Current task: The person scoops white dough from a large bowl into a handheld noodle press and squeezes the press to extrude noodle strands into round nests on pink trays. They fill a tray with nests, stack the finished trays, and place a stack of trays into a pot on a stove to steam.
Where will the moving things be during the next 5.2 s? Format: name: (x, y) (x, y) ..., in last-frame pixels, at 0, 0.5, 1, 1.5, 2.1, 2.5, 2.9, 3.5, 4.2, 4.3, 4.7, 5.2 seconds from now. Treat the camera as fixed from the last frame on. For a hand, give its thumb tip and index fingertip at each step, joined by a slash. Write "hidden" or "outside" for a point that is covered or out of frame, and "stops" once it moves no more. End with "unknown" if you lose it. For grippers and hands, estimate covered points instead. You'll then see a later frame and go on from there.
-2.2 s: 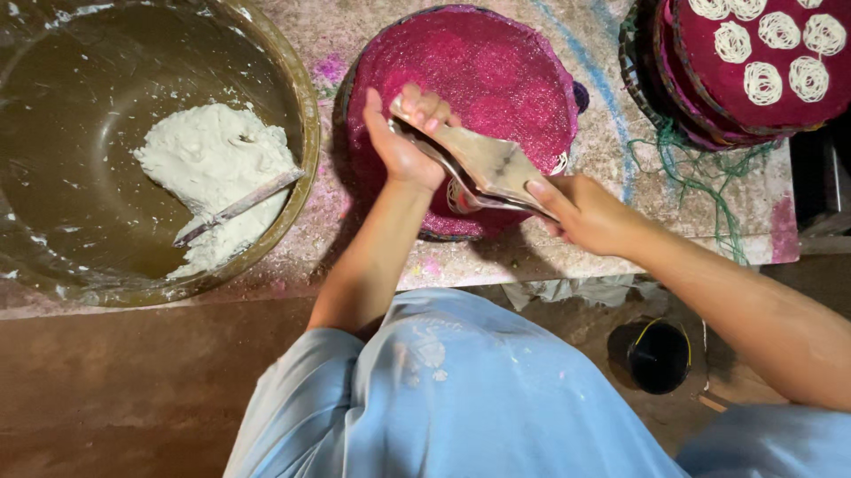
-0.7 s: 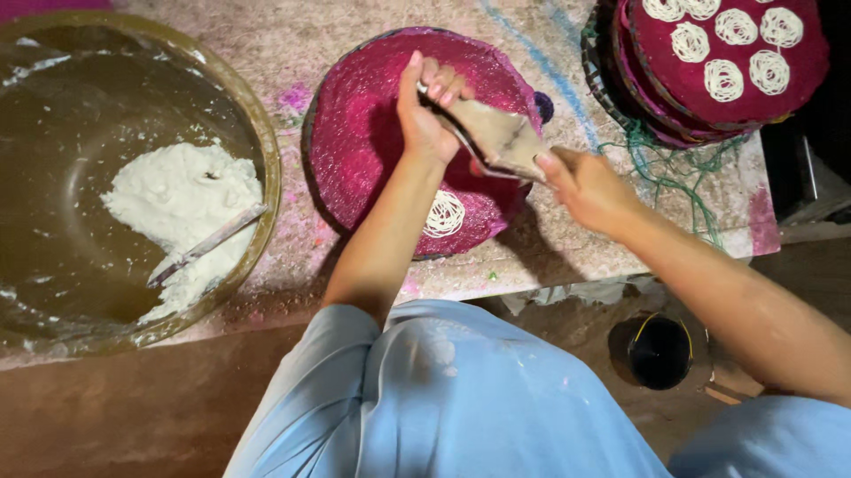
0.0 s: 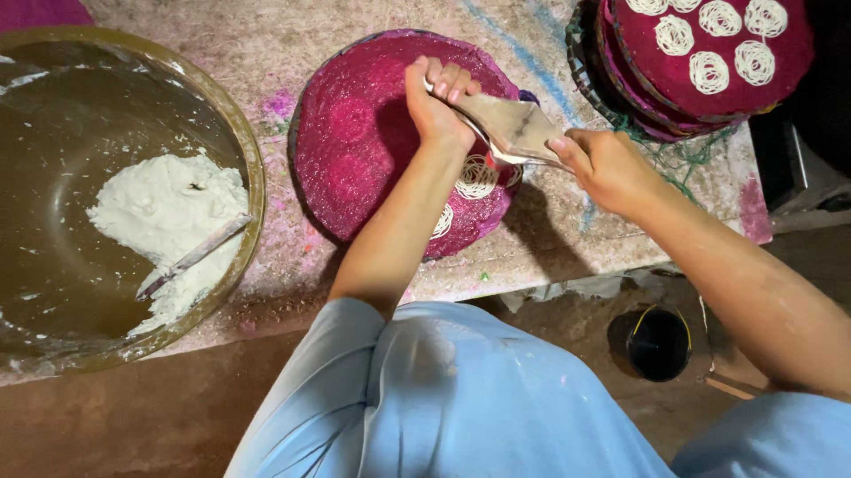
wooden lever noodle press: (505, 129) (511, 125) (496, 104) (120, 430) (45, 253) outside outside outside outside (10, 232) outside (35, 222)
dough-covered flat knife: (195, 256) (195, 256) (195, 256) (195, 256) (195, 256) (177, 252) (190, 265) (139, 271) (10, 232) outside outside outside
left hand: (420, 56)/(431, 83) (452, 110)/(480, 135) (446, 160)/(439, 106) (126, 421)/(160, 357) (25, 296)/(91, 283) outside outside (6, 253)/outside outside (48, 266)/(27, 238) (9, 257)/outside (43, 238)/(19, 183)
right hand: (555, 144)/(564, 163) (558, 146)/(567, 170) (539, 170)/(542, 158) (167, 402)/(218, 353) (108, 176)/(75, 175) (220, 240)/(197, 231) (225, 279)/(205, 262) (142, 282)/(141, 267) (66, 234)/(52, 222) (30, 250)/(11, 235) outside (26, 266)/(5, 228)

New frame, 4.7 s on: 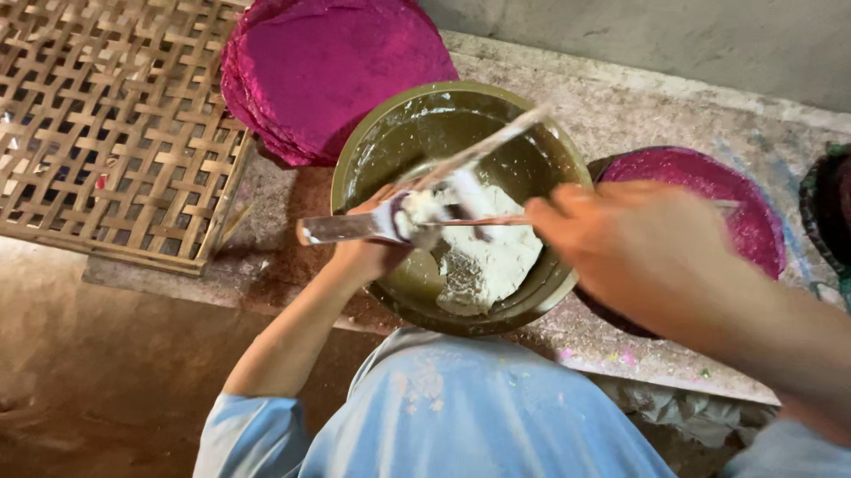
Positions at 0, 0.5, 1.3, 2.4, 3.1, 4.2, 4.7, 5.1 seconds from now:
wooden lever noodle press: (419, 206) (424, 211) (402, 163) (459, 256) (601, 273) (764, 295) (721, 269) (723, 265)
dough-covered flat knife: (512, 220) (503, 225) (477, 230) hidden hidden (494, 269) stops
left hand: (427, 231)/(426, 193) (427, 224)/(427, 181) (417, 179)/(411, 130) (461, 287)/(461, 260) (593, 306)/(586, 252) (673, 212)/(733, 196) (630, 194)/(651, 202) (630, 191)/(651, 197)
right hand: (573, 235)/(546, 212) (559, 249)/(536, 218) (493, 252)/(479, 214) (527, 272)/(528, 245) (687, 370)/(608, 321) (811, 321)/(761, 357) (773, 288)/(760, 326) (768, 282)/(763, 321)

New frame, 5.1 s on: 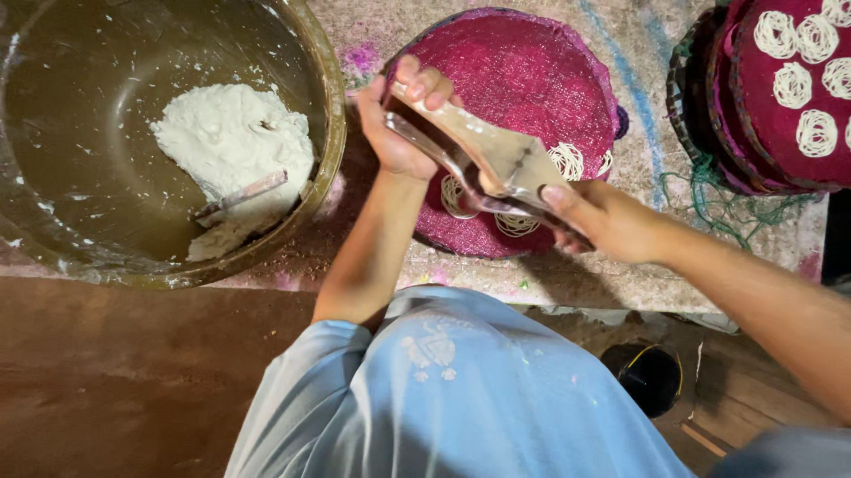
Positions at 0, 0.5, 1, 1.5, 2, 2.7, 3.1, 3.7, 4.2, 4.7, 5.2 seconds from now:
wooden lever noodle press: (499, 170) (508, 142) (543, 120) (540, 111) (536, 113) (556, 108) (598, 80) (607, 68) (610, 77) (629, 64) (671, 46)
left hand: (378, 76)/(401, 84) (432, 106)/(467, 131) (446, 185)/(442, 124) (431, 10)/(463, 36) (430, 18)/(458, 40) (490, 88)/(516, 111) (511, 117)/(505, 73) outside outside/(545, 1) (579, 33)/(594, 63) (563, 93)/(569, 59)
right hand: (550, 187)/(556, 231) (557, 176)/(557, 204) (593, 165)/(580, 187) (588, 146)/(588, 178) (580, 138)/(584, 180) (607, 144)/(597, 147) (642, 126)/(628, 152) (650, 102)/(639, 122) (653, 109)/(643, 137) (677, 100)/(668, 125) (697, 93)/(688, 122)

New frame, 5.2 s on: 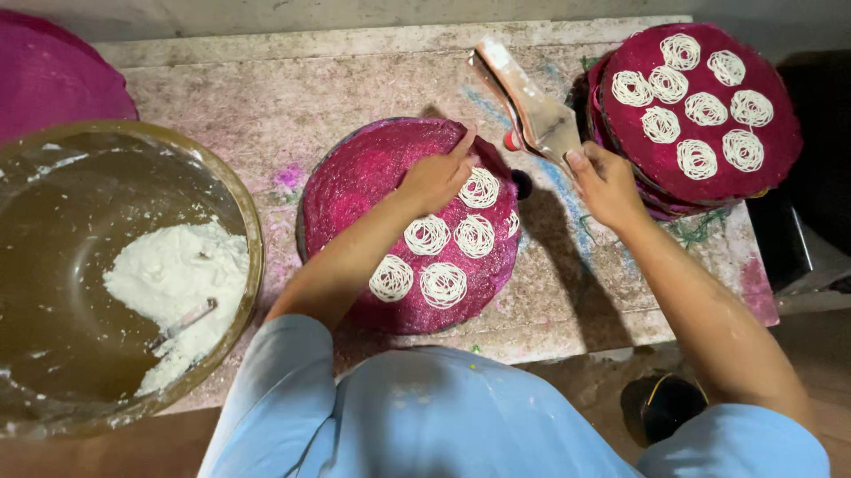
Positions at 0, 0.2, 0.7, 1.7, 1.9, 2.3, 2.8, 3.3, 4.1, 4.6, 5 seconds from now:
wooden lever noodle press: (539, 119) (517, 132) (189, 456) outside outside outside outside (30, 314) (34, 311) (51, 312) (5, 306)
dough-covered flat knife: (181, 325) (181, 325) (181, 325) (181, 325) (181, 325) (181, 325) (209, 335) (156, 383) (18, 325) (0, 327) outside
left hand: (466, 171)/(467, 142) (445, 182)/(443, 140) (199, 461)/(229, 417) (30, 331)/(10, 317) outside outside (20, 322)/outside (57, 317)/(14, 291) (66, 335)/(21, 302) (75, 328)/(39, 277) (33, 326)/outside
right hand: (571, 153)/(577, 175) (539, 195)/(544, 172) (235, 470)/(265, 405) outside outside (87, 317)/(19, 303) (240, 346)/(224, 324) (172, 390)/(174, 370) (70, 328)/(59, 311) (41, 336)/(38, 320) (6, 330)/(11, 312)

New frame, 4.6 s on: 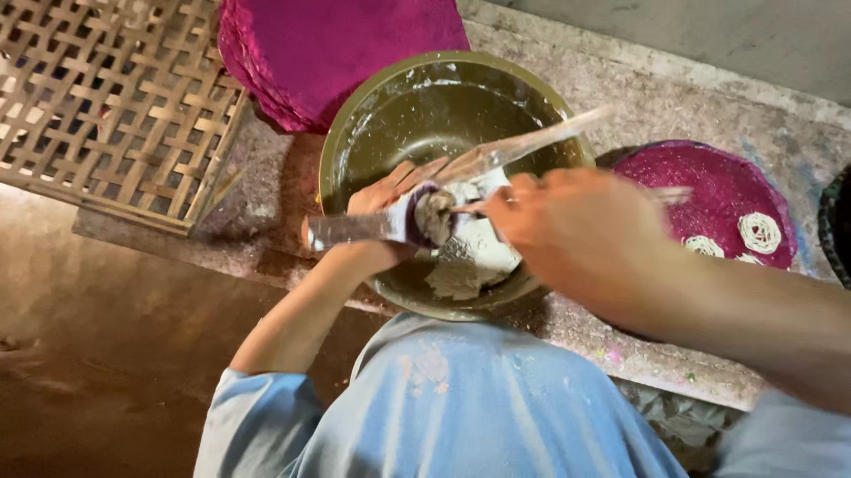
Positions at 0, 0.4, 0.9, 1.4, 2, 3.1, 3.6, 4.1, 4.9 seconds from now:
wooden lever noodle press: (428, 206) (411, 188) (399, 158) (400, 138) (493, 207) outside (847, 295) (770, 290) (718, 236)
dough-covered flat knife: (481, 207) (504, 196) (439, 168) (455, 204) hidden (496, 255) stops
round pink mesh tray: (698, 228) (698, 228) (698, 228) (698, 228) (698, 228) (677, 238) (671, 232) (709, 230) (709, 230)
left hand: (432, 226)/(441, 175) (415, 212)/(414, 150) (407, 174)/(398, 133) (399, 158)/(396, 112) (466, 262)/(485, 226) (621, 227)/(602, 190) (592, 257)/(575, 235) (701, 195)/(762, 170) (636, 152)/(659, 159)
right hand: (542, 228)/(529, 214) (581, 215)/(566, 201) (487, 213)/(467, 172) (468, 217)/(456, 184) (573, 159)/(567, 82) outside/(808, 314) outside/(802, 318) (821, 316)/(747, 333) (768, 263)/(739, 301)

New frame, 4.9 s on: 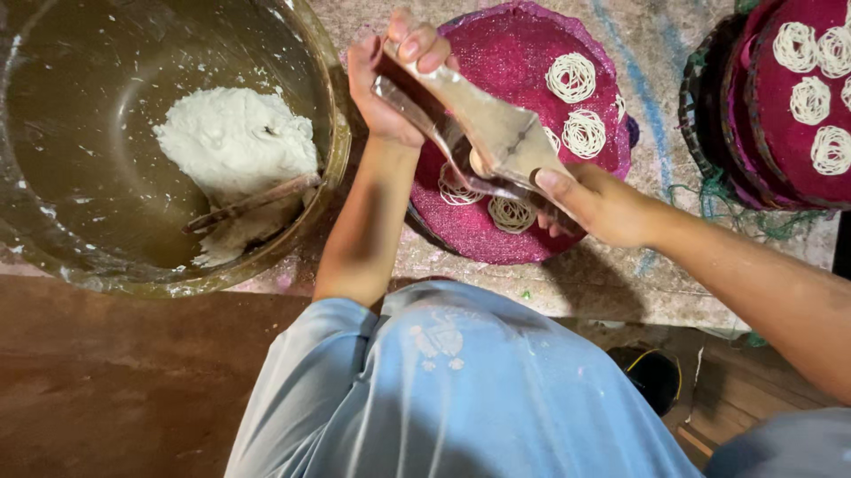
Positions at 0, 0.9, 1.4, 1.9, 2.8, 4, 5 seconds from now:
wooden lever noodle press: (495, 143) (539, 109) (532, 92) (525, 62) (552, 55) (557, 8) outside
left hand: (371, 39)/(397, 46) (445, 159)/(438, 116) outside outside (472, 59)/(474, 58) outside (503, 17)/outside
right hand: (552, 170)/(548, 214) (587, 155)/(568, 177) (595, 120)/(578, 175) (577, 91)/(579, 136) (593, 99)/(581, 113) (612, 38)/(601, 73) (645, 46)/(641, 76)

